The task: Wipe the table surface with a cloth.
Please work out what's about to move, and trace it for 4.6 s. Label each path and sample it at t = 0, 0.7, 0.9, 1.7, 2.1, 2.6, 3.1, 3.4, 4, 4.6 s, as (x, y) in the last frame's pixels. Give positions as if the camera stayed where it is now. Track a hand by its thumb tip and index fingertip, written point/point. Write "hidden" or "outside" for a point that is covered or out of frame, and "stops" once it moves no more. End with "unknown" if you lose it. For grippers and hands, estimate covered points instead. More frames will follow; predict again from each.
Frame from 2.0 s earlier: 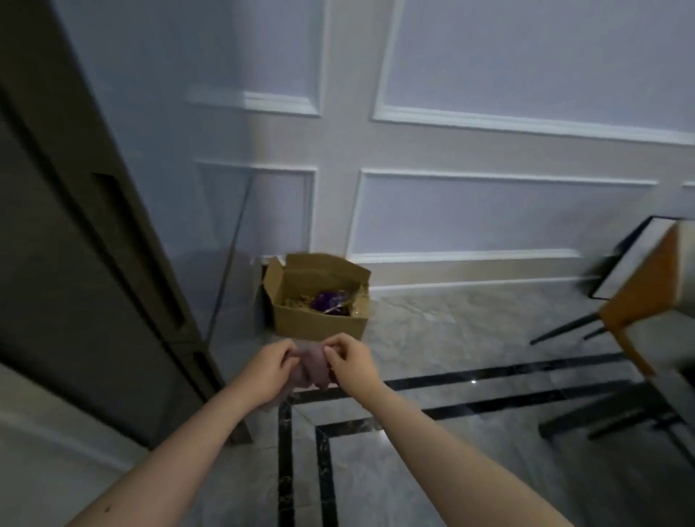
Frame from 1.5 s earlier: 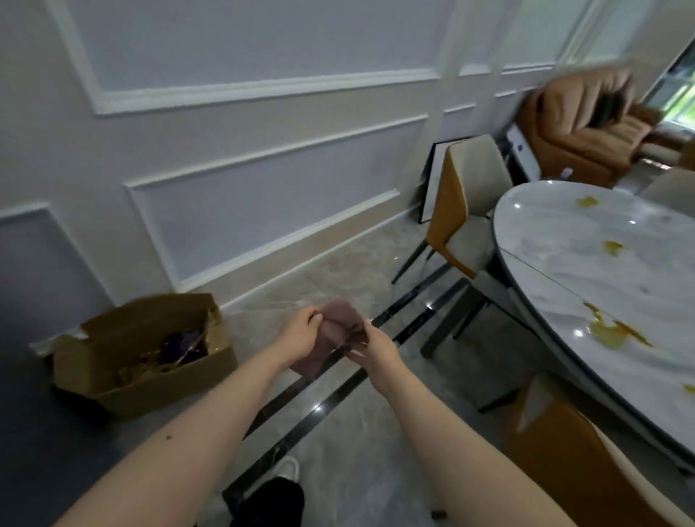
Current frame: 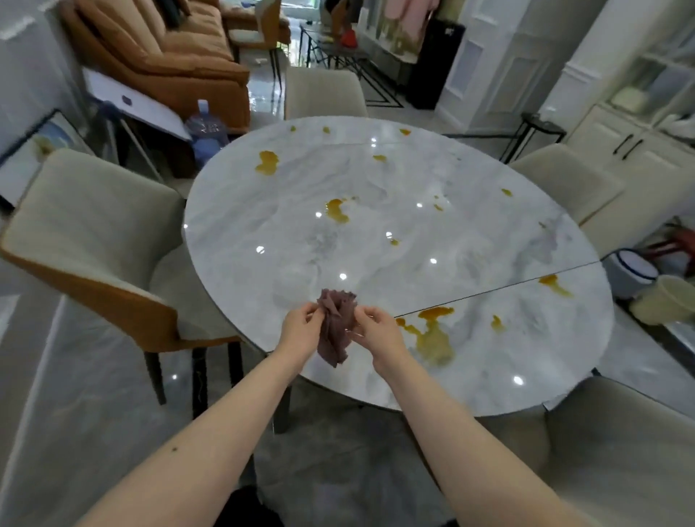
mauve cleaning cloth: (336, 325) (420, 349) (417, 350) (448, 318) (414, 343) (412, 331) (415, 336) (420, 338) (396, 344) (399, 359)
left hand: (322, 306)/(334, 312) (393, 310)/(393, 302) (385, 319)/(389, 299) (383, 304)/(383, 292) (380, 304)/(383, 292) (356, 307)/(364, 295) (354, 308)/(364, 293) (356, 307)/(365, 294) (359, 300)/(364, 294) (354, 312)/(357, 301)
right hand: (355, 309)/(349, 315) (471, 339)/(475, 335) (421, 340)/(430, 331) (436, 306)/(444, 294) (402, 338)/(404, 320) (395, 320)/(406, 306) (419, 325)/(434, 310) (404, 326)/(420, 313) (382, 343)/(381, 323) (386, 356)/(389, 334)

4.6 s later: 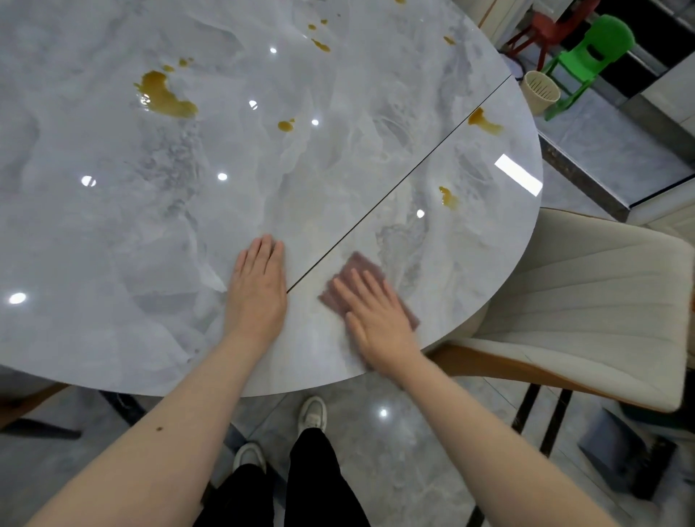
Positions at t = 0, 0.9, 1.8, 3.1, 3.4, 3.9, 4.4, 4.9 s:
mauve cleaning cloth: (367, 304) (335, 262) (439, 287) (454, 206) (494, 204) (464, 230) (463, 254) (520, 256)
left hand: (279, 268)/(273, 245) (266, 276)/(268, 243) (347, 270)/(339, 252) (437, 235)/(401, 174) (436, 234)/(402, 174) (430, 245)/(401, 174) (429, 275)/(407, 202) (478, 236)/(467, 223)
right hand: (350, 309)/(340, 276) (314, 263)/(304, 236) (423, 280)/(418, 251) (437, 205)/(429, 183) (482, 196)/(476, 176) (454, 233)/(439, 210) (456, 250)/(442, 228) (533, 241)/(527, 227)

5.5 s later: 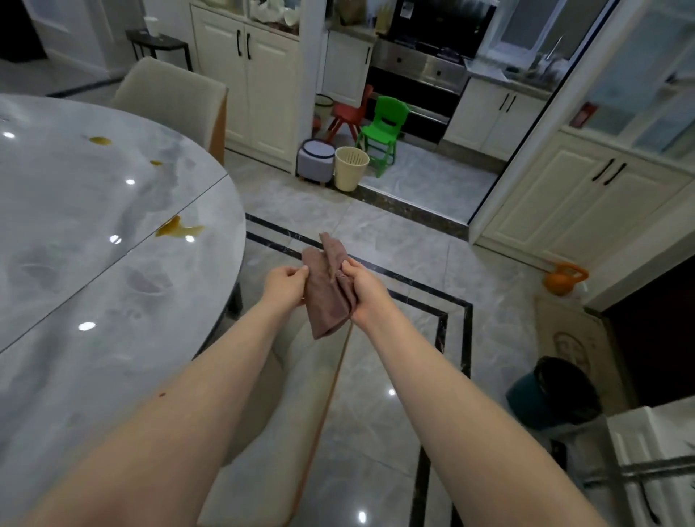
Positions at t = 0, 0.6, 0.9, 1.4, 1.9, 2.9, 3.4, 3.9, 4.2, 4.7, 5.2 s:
mauve cleaning cloth: (328, 288) (361, 213) (337, 187) (256, 184) (201, 200) (182, 208) (212, 206) (227, 220) (216, 202) (238, 237) (243, 207)
left hand: (306, 267)/(312, 279) (343, 196)/(344, 200) (318, 172)/(320, 176) (233, 189)/(232, 189) (174, 236)/(154, 243) (179, 247)/(158, 268) (197, 243)/(177, 261) (194, 252)/(176, 261) (199, 260)/(178, 275) (205, 261)/(184, 272) (222, 213)/(215, 218)
right hand: (340, 267)/(329, 260) (374, 194)/(362, 194) (345, 169)/(332, 169) (255, 160)/(244, 163) (186, 190)/(172, 191) (183, 211)/(160, 214) (218, 209)/(194, 216) (236, 223)/(214, 230) (214, 208)/(194, 202) (248, 240)/(231, 245) (240, 200)/(229, 203)

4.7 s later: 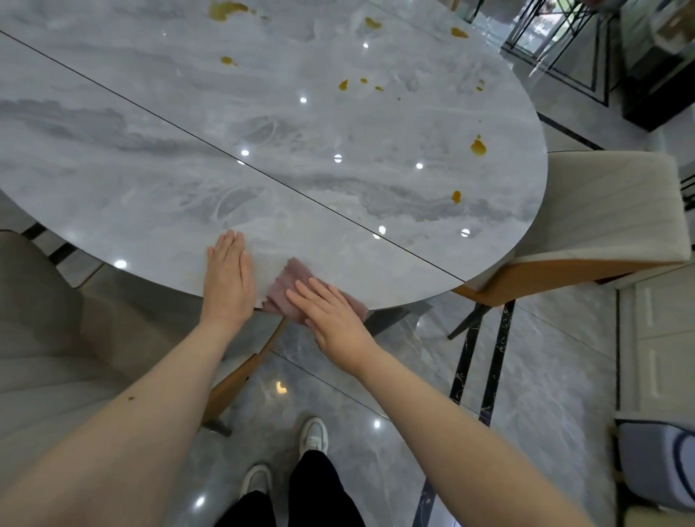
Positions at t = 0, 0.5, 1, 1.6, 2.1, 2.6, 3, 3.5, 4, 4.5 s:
mauve cleaning cloth: (311, 298) (365, 298) (363, 292) (371, 255) (354, 267) (380, 262) (374, 261) (358, 182) (363, 263) (368, 267)
left hand: (244, 252)/(237, 233) (328, 263)/(331, 259) (364, 263)/(361, 262) (352, 214)/(362, 223) (327, 231)/(327, 233) (383, 292)/(365, 271) (349, 258)/(353, 256) (302, 169)/(310, 157) (334, 219)/(346, 203) (265, 257)/(279, 229)
right hand: (312, 314)/(291, 287) (371, 290)/(370, 276) (373, 285)/(364, 276) (397, 273)/(385, 273) (379, 287)/(386, 255) (385, 257)/(397, 243) (395, 260)/(406, 236) (416, 213)/(402, 196) (392, 291)/(378, 279) (361, 253)/(364, 237)

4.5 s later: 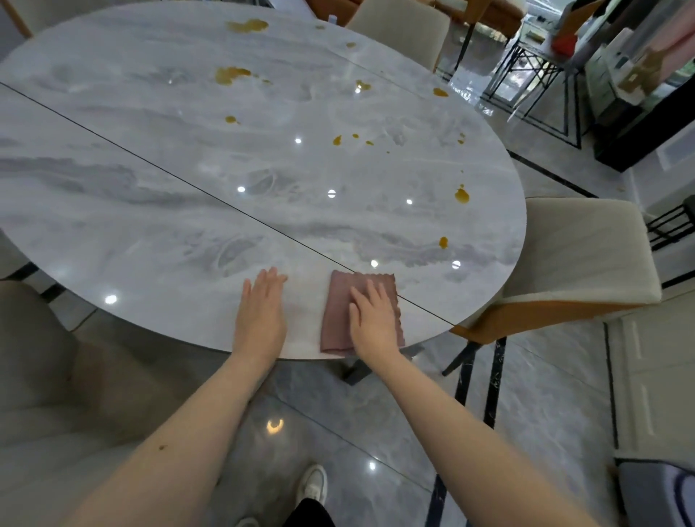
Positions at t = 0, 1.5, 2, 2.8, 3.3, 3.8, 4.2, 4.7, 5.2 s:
mauve cleaning cloth: (361, 313) (401, 323) (449, 280) (459, 239) (448, 236) (490, 224) (458, 187) (485, 193) (455, 179)
left hand: (263, 305)/(276, 278) (238, 308)/(241, 276) (376, 258)/(375, 244) (415, 226)/(402, 211) (413, 229)/(401, 212) (429, 197)/(412, 189) (420, 200)/(409, 190) (422, 180)/(409, 178) (420, 176)/(410, 174)
right hand: (354, 301)/(356, 285) (385, 322)/(378, 302) (430, 271)/(424, 259) (441, 241)/(434, 225) (428, 235)/(426, 220) (469, 213)/(476, 204) (439, 185)/(441, 171) (466, 189)/(468, 176) (437, 178)/(436, 166)

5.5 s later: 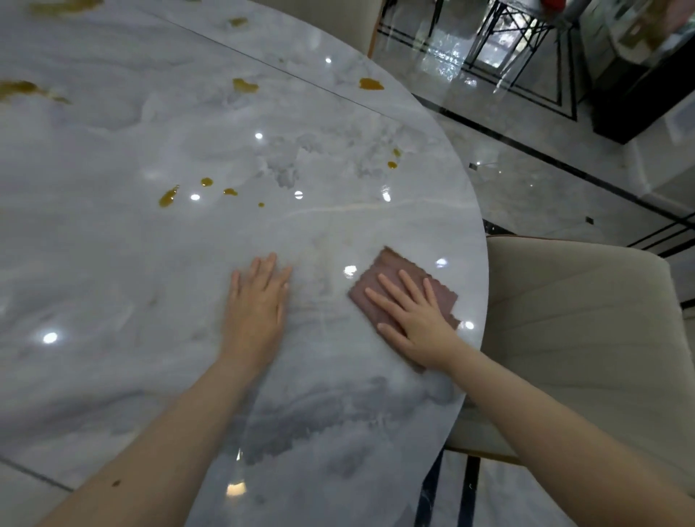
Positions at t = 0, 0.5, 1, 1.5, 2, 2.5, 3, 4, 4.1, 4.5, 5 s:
mauve cleaning cloth: (404, 304) (315, 301) (365, 299) (384, 329) (391, 356) (356, 404) (342, 312) (197, 235) (226, 224) (168, 218) (203, 168)
left hand: (283, 285)/(285, 271) (261, 311)/(249, 284) (249, 328)/(239, 300) (256, 343)/(239, 305) (256, 342)/(238, 305) (249, 341)/(238, 309) (201, 290)/(193, 280) (105, 248)/(83, 229) stops
right hand: (377, 322)/(369, 286) (277, 313)/(274, 279) (327, 297)/(335, 267) (345, 325)/(353, 292) (354, 356)/(358, 320) (362, 389)/(344, 364) (308, 302)/(320, 269) (162, 248)/(150, 215) (192, 232)/(184, 202) (128, 230)/(117, 198) (166, 169)/(168, 144)

